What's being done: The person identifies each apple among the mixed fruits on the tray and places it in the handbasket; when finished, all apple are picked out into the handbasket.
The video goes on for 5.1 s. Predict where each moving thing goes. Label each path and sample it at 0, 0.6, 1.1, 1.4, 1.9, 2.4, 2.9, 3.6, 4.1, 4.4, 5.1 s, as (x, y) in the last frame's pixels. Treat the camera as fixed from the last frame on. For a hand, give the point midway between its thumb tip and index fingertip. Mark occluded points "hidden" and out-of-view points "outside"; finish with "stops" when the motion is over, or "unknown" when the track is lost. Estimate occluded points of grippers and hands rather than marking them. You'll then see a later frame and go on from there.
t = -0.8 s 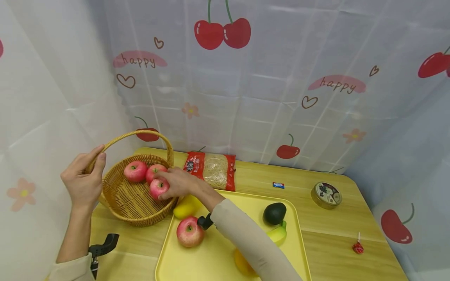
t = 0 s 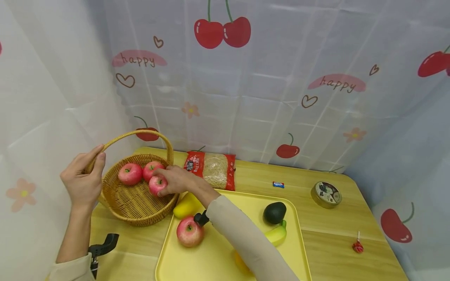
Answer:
right hand: (156, 185) (156, 185) (158, 185) (159, 185) (159, 185) (160, 183) (163, 181) (173, 194) (183, 204) (188, 208) (195, 223)

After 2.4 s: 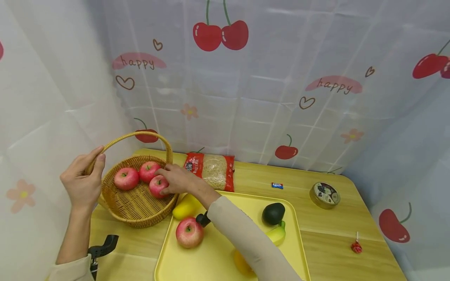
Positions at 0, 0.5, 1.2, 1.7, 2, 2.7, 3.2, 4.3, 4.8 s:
right hand: (160, 184) (162, 182) (173, 195) (182, 205) (187, 209) (195, 223) (191, 230) (187, 235) (188, 238)

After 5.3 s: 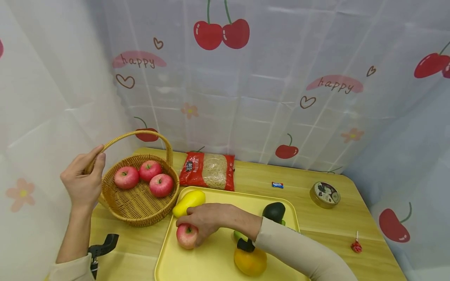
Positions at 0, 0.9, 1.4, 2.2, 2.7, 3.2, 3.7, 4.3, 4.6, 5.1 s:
red-yellow apple: (188, 236) (187, 236) (185, 234) (183, 233) (183, 231) (182, 227) (181, 224) (177, 218) (174, 219) (170, 216)
right hand: (188, 237) (187, 237) (185, 236) (183, 236) (182, 234) (182, 231) (181, 228) (175, 222) (172, 222) (169, 218)

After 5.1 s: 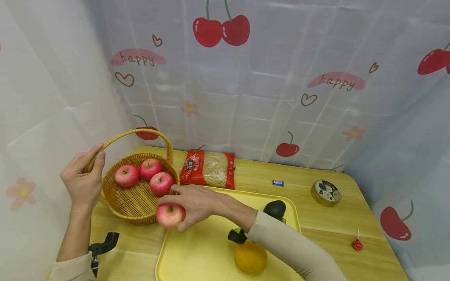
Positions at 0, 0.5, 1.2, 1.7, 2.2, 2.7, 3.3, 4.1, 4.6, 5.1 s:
red-yellow apple: (170, 215) (166, 211) (160, 209) (157, 204) (149, 202) (145, 201) (139, 198) stops
right hand: (169, 217) (165, 213) (158, 211) (154, 206) (147, 205) (142, 203) (138, 200) (138, 196) stops

